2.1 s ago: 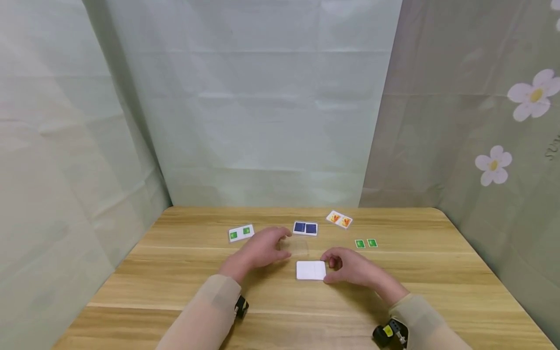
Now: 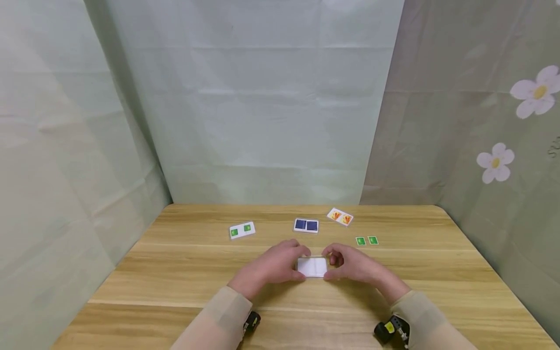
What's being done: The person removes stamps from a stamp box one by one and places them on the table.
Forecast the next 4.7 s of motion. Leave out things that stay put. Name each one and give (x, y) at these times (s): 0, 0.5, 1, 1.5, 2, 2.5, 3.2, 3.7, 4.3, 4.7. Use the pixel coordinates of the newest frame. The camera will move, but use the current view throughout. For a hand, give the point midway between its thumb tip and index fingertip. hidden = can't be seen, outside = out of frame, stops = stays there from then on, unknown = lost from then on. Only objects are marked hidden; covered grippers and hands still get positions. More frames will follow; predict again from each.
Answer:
white stamp box base: (312, 267) (313, 268) (313, 268) (312, 268) (313, 268) (311, 268) (310, 259) (307, 245) (306, 234) (306, 230)
clear plastic lid: (312, 265) (312, 266) (313, 267) (312, 267) (313, 267) (311, 267) (310, 258) (307, 244) (306, 233) (306, 230)
left hand: (298, 269) (298, 269) (297, 271) (297, 272) (295, 278) (294, 291) (294, 286) (293, 267) (292, 253) (292, 250)
right hand: (314, 269) (315, 270) (315, 270) (315, 272) (318, 277) (315, 291) (311, 283) (307, 265) (303, 253) (302, 248)

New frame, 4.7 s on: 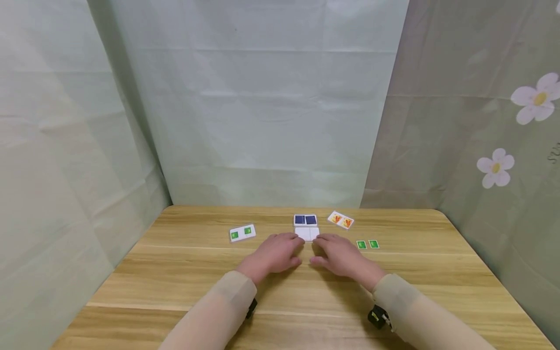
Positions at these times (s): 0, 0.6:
left hand: (293, 252) (290, 236)
right hand: (303, 251) (308, 234)

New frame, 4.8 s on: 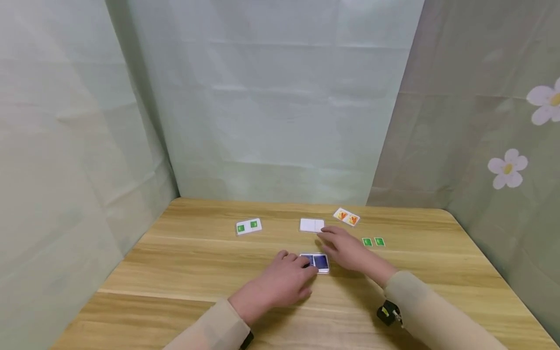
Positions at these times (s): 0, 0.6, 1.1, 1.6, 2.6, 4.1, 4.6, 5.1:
white stamp box base: (314, 263) (323, 271) stops
clear plastic lid: (314, 262) (323, 269) stops
dark blue stamp: (321, 262) (329, 270) stops
dark blue stamp: (307, 260) (317, 270) stops
left hand: (304, 284) (309, 281) (310, 273) stops
right hand: (310, 241) (322, 269) stops

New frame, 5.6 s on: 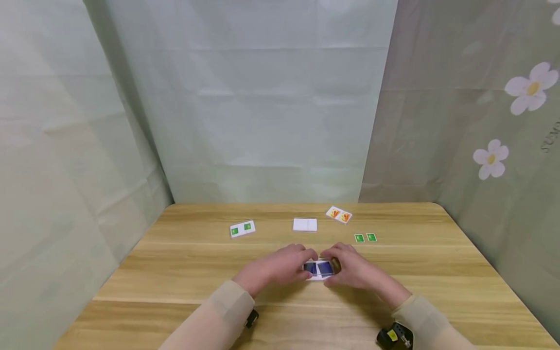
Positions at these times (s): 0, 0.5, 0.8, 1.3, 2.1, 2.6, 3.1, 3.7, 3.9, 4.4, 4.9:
clear plastic lid: (316, 265) (308, 256) (302, 249) (302, 245) stops
dark blue stamp: (326, 268) (326, 268) (326, 268) (326, 268) (326, 268) (326, 268) (326, 268) (323, 269) (324, 269) (324, 266) (328, 255)
left hand: (304, 269) (293, 259) (287, 251) (289, 246) (294, 251) (295, 267) stops
right hand: (313, 271) (313, 271) (314, 273) (313, 273) (313, 272) (312, 274) (311, 275) (316, 267) (316, 266) (316, 265) (324, 252)

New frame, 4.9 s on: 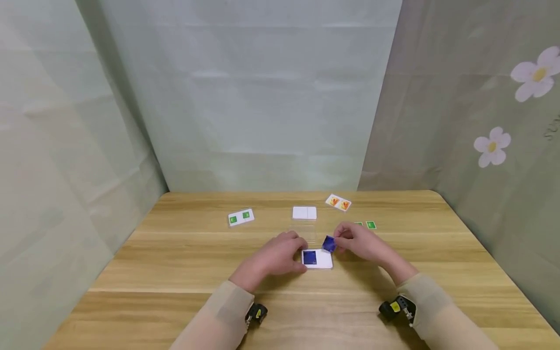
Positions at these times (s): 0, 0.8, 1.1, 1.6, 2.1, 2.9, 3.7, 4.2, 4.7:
dark blue stamp: (329, 244) (355, 243) (365, 244) (365, 240) (363, 240) (362, 241) hidden hidden (362, 243)
right hand: (325, 241) (349, 239) (358, 239) (358, 237) (356, 236) (355, 237) (336, 239) (315, 251) (306, 254)

